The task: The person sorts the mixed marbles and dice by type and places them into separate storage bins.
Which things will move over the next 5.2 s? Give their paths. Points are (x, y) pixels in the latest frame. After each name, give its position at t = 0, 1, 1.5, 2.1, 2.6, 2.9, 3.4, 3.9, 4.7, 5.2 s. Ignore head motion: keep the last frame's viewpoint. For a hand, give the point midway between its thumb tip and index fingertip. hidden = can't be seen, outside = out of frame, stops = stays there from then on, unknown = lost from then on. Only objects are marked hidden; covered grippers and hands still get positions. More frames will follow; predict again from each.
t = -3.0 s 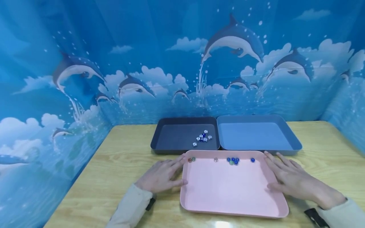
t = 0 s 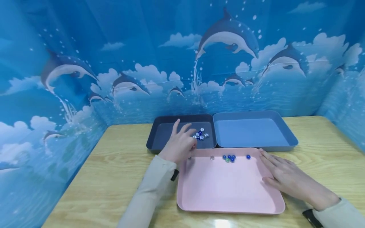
red glass marble: hidden (219, 121) hidden hidden hidden hidden hidden hidden (218, 131) (218, 131)
left hand: (194, 150) (221, 125) (225, 122) (224, 120) (222, 121) (221, 122) (222, 123) (216, 126) (207, 142) (201, 150)

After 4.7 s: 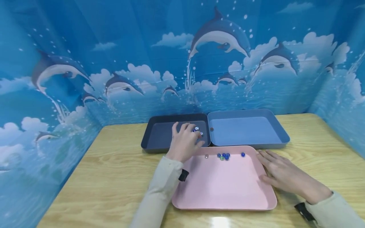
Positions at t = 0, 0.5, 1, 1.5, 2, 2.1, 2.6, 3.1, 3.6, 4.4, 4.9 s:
left hand: (201, 141) (196, 149) (192, 151) (183, 152) (181, 155) (181, 154) (182, 156) (188, 154) (207, 144) (217, 126) (220, 123)

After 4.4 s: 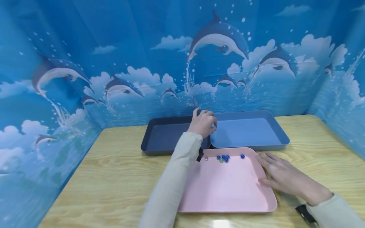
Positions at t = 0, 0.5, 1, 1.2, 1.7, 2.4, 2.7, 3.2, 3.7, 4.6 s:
left hand: (217, 128) (219, 125) (215, 123) (215, 122) (216, 121) (216, 123) (215, 123) (215, 118) (212, 123) (204, 140)

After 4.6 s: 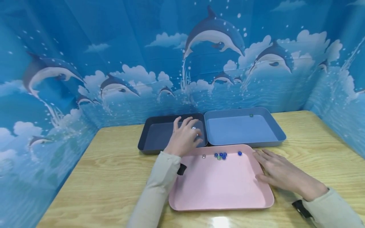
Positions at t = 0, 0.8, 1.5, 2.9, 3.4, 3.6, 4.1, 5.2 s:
clear glass marble: (204, 156) (204, 156) (204, 156) (203, 156) (206, 146) (209, 137) (214, 125) (211, 118)
left hand: (201, 139) (204, 150) (205, 156) (203, 159) (207, 148) (210, 139) (215, 127) (213, 119)

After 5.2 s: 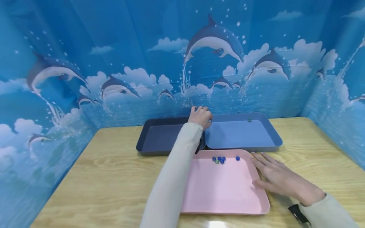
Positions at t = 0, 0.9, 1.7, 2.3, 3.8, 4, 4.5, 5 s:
left hand: (212, 122) (211, 122) (209, 123) (215, 132) (215, 159) (215, 159) (214, 160) (209, 158)

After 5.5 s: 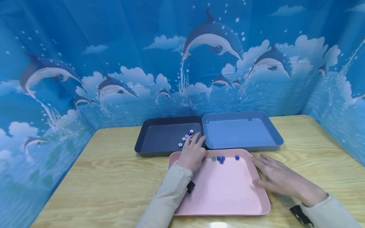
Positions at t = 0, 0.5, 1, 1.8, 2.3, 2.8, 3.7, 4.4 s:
light blue glass marble: (204, 159) (204, 160) (205, 143) (207, 119) (209, 122) (209, 123) (207, 131) hidden
left hand: (203, 158) (203, 159) (206, 154) (208, 119) (211, 124) (211, 124) (211, 122) (213, 131)

